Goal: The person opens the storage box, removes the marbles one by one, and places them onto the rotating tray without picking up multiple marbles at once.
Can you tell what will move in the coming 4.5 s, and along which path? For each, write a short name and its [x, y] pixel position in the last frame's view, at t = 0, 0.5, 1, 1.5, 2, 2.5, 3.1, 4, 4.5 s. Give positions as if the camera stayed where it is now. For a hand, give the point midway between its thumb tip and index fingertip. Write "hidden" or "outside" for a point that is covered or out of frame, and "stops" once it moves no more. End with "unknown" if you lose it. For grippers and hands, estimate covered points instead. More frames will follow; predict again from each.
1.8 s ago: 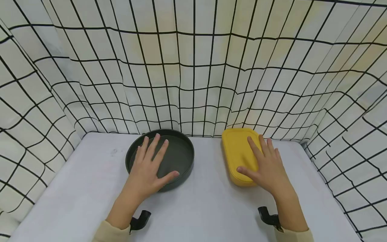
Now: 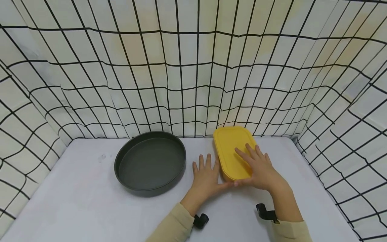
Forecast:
yellow plastic box lid: [235, 153] [236, 153] [236, 153] [236, 152] [236, 152] [237, 151] [237, 151] [239, 150] [242, 145]

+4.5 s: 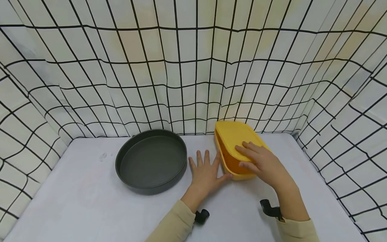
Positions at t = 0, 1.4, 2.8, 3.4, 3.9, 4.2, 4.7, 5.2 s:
yellow plastic box lid: [243, 142] [252, 136] [272, 140] [277, 147] [278, 154] stops
right hand: [230, 156] [244, 147] [268, 148] [268, 158] [262, 173] [261, 168] [254, 148] [235, 150]

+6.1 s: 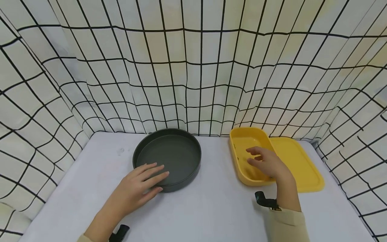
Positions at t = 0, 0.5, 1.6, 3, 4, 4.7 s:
green glass marble: hidden hidden hidden [244, 158] [215, 145] [183, 163]
left hand: [159, 180] [161, 184] [160, 187] [159, 185] [155, 185] [153, 186]
right hand: [239, 154] [235, 161] [233, 168] [236, 155] [208, 137] [179, 156]

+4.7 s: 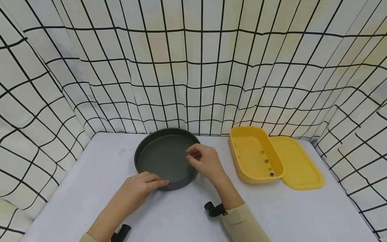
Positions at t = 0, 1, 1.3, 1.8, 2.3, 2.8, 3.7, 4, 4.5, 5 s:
green glass marble: [187, 154] [178, 163] [175, 167] [175, 170] [176, 170] [147, 150] stops
right hand: [180, 155] [174, 164] [170, 169] [171, 171] [171, 171] [195, 149] [234, 149] [230, 154] stops

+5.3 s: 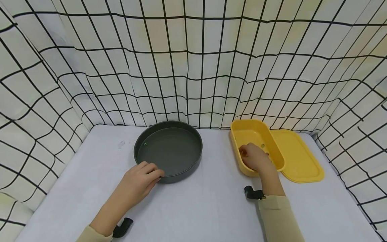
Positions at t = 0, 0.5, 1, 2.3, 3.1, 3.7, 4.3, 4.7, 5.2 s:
green glass marble: hidden hidden [240, 148] [215, 147] [196, 161] [192, 162] [180, 153] [177, 155] [177, 161]
right hand: [232, 153] [232, 154] [232, 148] [207, 148] [188, 161] [185, 163] [175, 154] [171, 158] [170, 163]

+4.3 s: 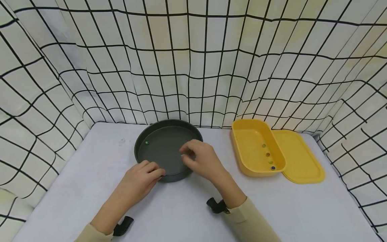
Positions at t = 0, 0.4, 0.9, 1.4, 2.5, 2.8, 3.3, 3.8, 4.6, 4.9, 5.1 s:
green glass marble: [181, 153] [179, 154] [179, 160] [179, 162] [165, 161] stops
right hand: [176, 153] [172, 157] [170, 162] [171, 162] [187, 147] [201, 138] [227, 129] [223, 138] [225, 146] [232, 148] [233, 145]

